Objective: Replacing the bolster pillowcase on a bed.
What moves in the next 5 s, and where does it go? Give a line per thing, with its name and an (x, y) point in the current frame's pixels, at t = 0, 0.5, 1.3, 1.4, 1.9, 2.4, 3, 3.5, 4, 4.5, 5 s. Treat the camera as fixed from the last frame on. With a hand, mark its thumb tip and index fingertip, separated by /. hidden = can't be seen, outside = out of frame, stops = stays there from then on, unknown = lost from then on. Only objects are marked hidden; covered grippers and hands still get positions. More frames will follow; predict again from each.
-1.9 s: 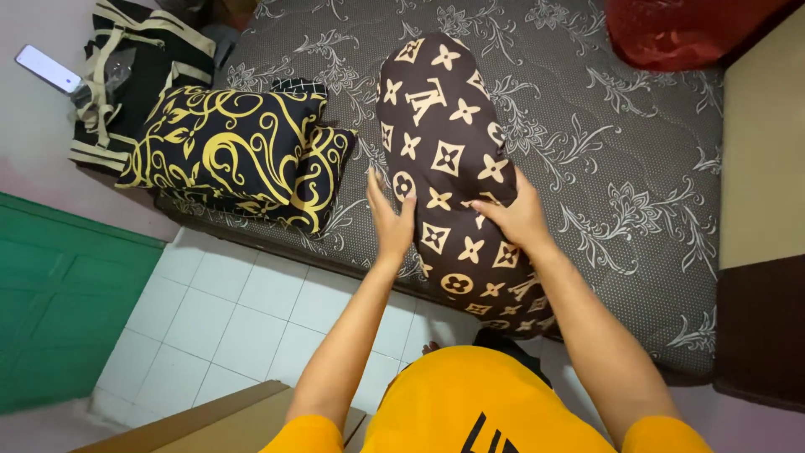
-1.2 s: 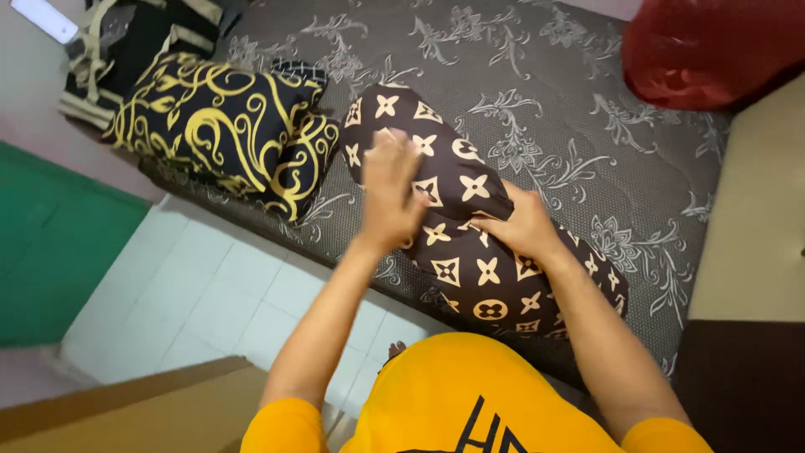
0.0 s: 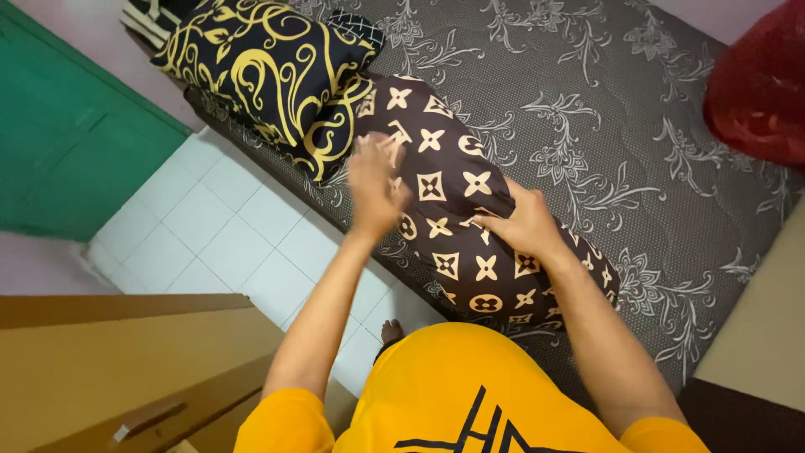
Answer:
brown monogram bolster pillow: (455, 216) (458, 212) (421, 158) (421, 153) (416, 150) (431, 161) (423, 161) (421, 170) (431, 156) (447, 155) (473, 169)
left hand: (400, 178)/(387, 142) (430, 206)/(416, 187) (393, 186)/(417, 174) (393, 184)/(414, 172) (382, 181)/(402, 169) (384, 181)/(404, 168) (372, 179)/(396, 165) (372, 187)/(396, 171) (394, 178)/(414, 167) (417, 173)/(429, 158) (429, 177)/(442, 166)
right hand: (476, 219)/(481, 179) (470, 215)/(489, 179) (532, 288)/(527, 286) (532, 255)/(546, 248) (542, 256)/(560, 240) (508, 241)/(526, 219) (489, 242)/(514, 214) (426, 230)/(440, 194) (519, 225)/(541, 212) (550, 236)/(550, 237) (501, 186)/(507, 162)

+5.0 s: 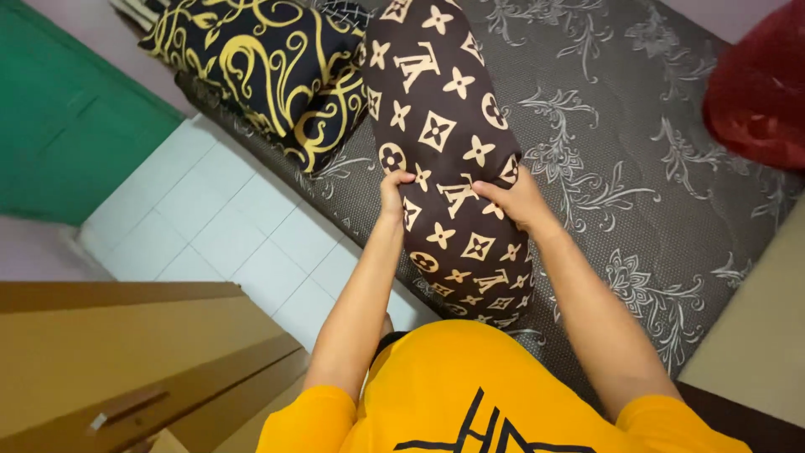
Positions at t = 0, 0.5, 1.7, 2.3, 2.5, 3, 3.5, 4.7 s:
brown monogram bolster pillow: (450, 170) (436, 182) (367, 201) (346, 209) (344, 204) (376, 200) (415, 200) (387, 121)
left hand: (408, 176)/(422, 165) (440, 235)/(446, 194) (308, 174)/(293, 130) (277, 156)/(260, 118) (333, 226)/(338, 189) (369, 223)/(378, 188) (390, 190)/(371, 172) (337, 119)/(369, 102)
right hand: (474, 188)/(482, 164) (460, 184)/(462, 168) (389, 211)/(398, 194) (365, 217)/(373, 203) (364, 217)/(372, 202) (396, 211)/(404, 194) (409, 204)/(407, 173) (407, 150)/(411, 103)

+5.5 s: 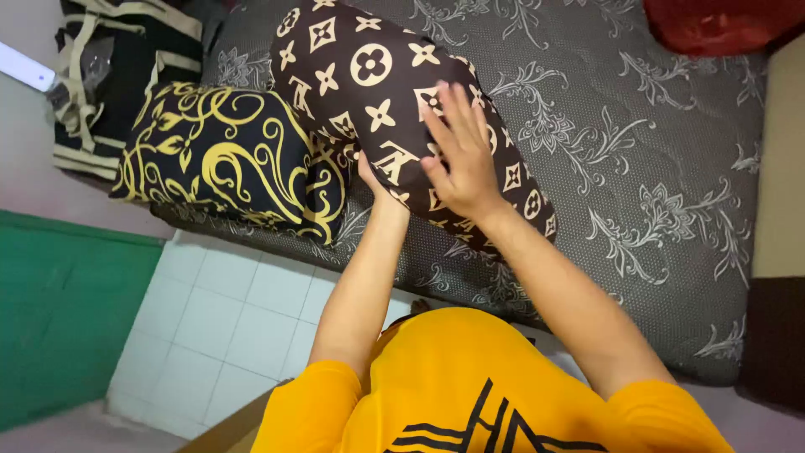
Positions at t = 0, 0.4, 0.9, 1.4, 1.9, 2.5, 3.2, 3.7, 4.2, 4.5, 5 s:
brown monogram bolster pillow: (409, 126) (393, 123) (396, 134) (431, 145) (440, 138) (448, 150) (426, 157) (422, 149) (406, 152) (404, 141) (397, 153)
left hand: (366, 142)/(386, 117) (357, 139)/(383, 120) (350, 135)/(378, 120) (385, 137)/(411, 142) (391, 137)/(419, 143) (398, 153)/(413, 156) (378, 168)/(403, 163) (369, 162)/(397, 150) (354, 156)/(385, 145) (349, 143)/(380, 132) (344, 147)/(380, 142)
right hand: (430, 156)/(435, 106) (479, 174)/(504, 148) (528, 208)/(552, 201) (441, 83)/(431, 41) (459, 182)/(431, 124) (491, 75)/(489, 28) (452, 89)/(444, 48) (420, 192)/(389, 169) (432, 56)/(418, 29) (399, 146)/(375, 104) (421, 105)/(409, 61)

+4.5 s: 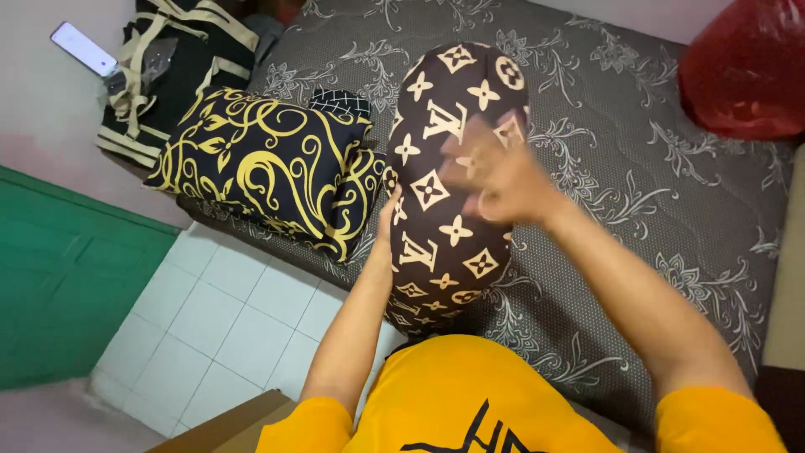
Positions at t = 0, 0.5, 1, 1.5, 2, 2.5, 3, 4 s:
brown monogram bolster pillow: (453, 191) (444, 201) (448, 203) (445, 196) (453, 179) (482, 166) (458, 115) (350, 73)
left hand: (400, 184)/(431, 179) (394, 187)/(429, 188) (394, 192)/(421, 191) (390, 199)/(416, 192) (408, 191)/(438, 178) (443, 153)/(470, 145) (394, 67)/(419, 70) (304, 74)/(310, 78)
right hand: (458, 205)/(442, 162) (484, 169)/(480, 127) (444, 184)/(442, 135) (457, 255)/(435, 219) (528, 229)/(509, 212) (603, 275)/(568, 282) (538, 235)/(525, 232) (455, 117)/(459, 119)

